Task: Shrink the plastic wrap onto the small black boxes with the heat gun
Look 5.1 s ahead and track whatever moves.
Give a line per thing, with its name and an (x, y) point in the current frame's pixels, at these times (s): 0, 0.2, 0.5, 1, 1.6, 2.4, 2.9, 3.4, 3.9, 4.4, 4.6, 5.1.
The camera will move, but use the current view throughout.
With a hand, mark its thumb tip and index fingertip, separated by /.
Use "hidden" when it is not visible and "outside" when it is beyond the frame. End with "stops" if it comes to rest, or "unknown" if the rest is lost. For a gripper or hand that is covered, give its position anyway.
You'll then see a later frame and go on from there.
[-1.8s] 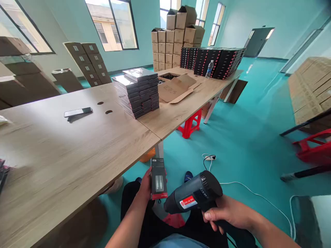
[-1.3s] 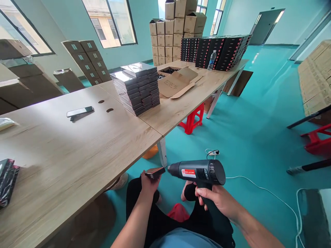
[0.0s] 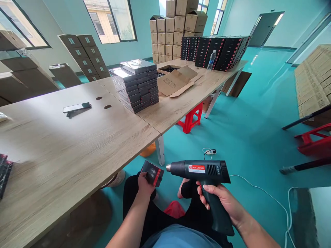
black heat gun: (203, 173) (209, 178) (207, 184) (195, 171) (199, 167) (203, 163) (192, 165) (197, 167) (188, 159) (196, 175) (192, 176) (198, 174)
small black box in plastic wrap: (152, 174) (154, 173) (157, 172) (157, 170) (161, 169) (161, 167) (155, 175) (158, 181) (160, 183) (154, 175) (152, 175) (154, 172)
right hand: (203, 185)/(198, 184) (209, 193)/(203, 191) (207, 201)/(204, 203) (197, 188)/(193, 190) (194, 183)/(193, 187) (198, 179)/(198, 183) (193, 184)/(191, 185) (194, 182)/(192, 186) (188, 175)/(186, 178) (196, 194)/(193, 195) (191, 195)/(188, 197) (196, 190)/(193, 191)

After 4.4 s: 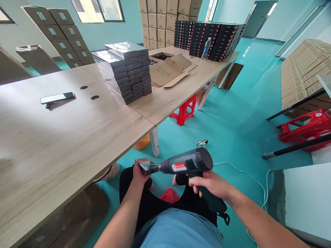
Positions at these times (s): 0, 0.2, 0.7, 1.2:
black heat gun: (189, 164) (185, 165) (192, 163) (201, 164)
left hand: (141, 159)/(146, 159) (140, 161)/(146, 158) (139, 162)/(147, 158) (146, 165)/(147, 160)
right hand: (190, 182)/(187, 183) (185, 183)/(182, 185) (190, 178)/(187, 179) (204, 177)/(199, 176)

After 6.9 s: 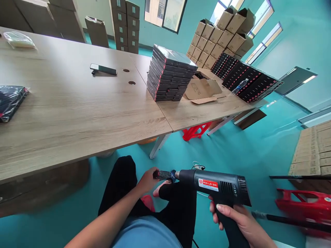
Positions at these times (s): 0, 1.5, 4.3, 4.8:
black heat gun: (217, 187) (201, 196) (203, 181) (201, 176)
small black box in plastic wrap: (163, 176) (150, 173) hidden (158, 174)
left hand: (160, 179)/(159, 176) (151, 162)/(152, 168) unknown
right hand: (216, 202)/(209, 200) (204, 214)/(196, 211) (210, 195)/(198, 192) (195, 189)/(189, 192)

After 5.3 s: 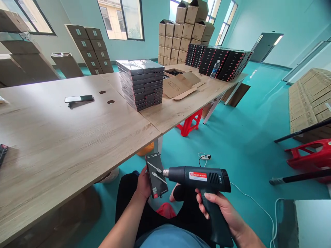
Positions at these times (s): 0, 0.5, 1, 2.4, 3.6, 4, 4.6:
black heat gun: (204, 179) (195, 170) (196, 165) (198, 161) (190, 164) (193, 174) (194, 169)
small black box in plastic wrap: (157, 175) (160, 181) (156, 175) (159, 178) (158, 177) (158, 175) (157, 172)
left hand: (150, 164)/(159, 163) (156, 167)/(159, 172) (151, 166)/(154, 167) (155, 165)/(159, 169) (154, 165)/(158, 167) unknown
right hand: (204, 191)/(197, 189) (196, 183)/(189, 183) (192, 180)/(189, 184) (196, 172)/(191, 172) (193, 179)/(190, 183) (197, 190)/(196, 192) (196, 191)/(195, 194)

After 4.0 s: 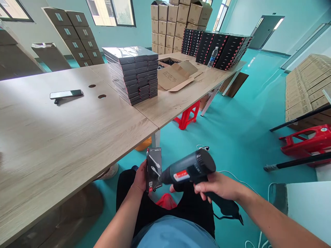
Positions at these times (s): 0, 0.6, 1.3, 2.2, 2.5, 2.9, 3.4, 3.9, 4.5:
black heat gun: (191, 169) (192, 164) (189, 180) (187, 175) (196, 169) (206, 174) (199, 171) (192, 152) (191, 181)
small black box in plastic wrap: (156, 171) (155, 167) (149, 165) (146, 165) (145, 164) (147, 166) (150, 170) (153, 176) (149, 174)
right hand: (196, 186)/(194, 187) (195, 186)/(194, 189) (190, 195)/(187, 198) (187, 189)/(184, 190) (193, 182)/(189, 180) (208, 188)/(202, 186) (201, 187)/(195, 185) (192, 164)/(188, 164) (198, 202)/(197, 203)

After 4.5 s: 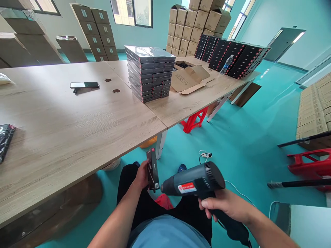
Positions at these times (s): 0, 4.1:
black heat gun: (197, 182) (222, 174)
small black box in plastic wrap: (153, 170) (155, 161)
left hand: (149, 160)/(153, 163) (145, 156)/(147, 157)
right hand: (203, 203)/(201, 205) (216, 186)/(208, 183)

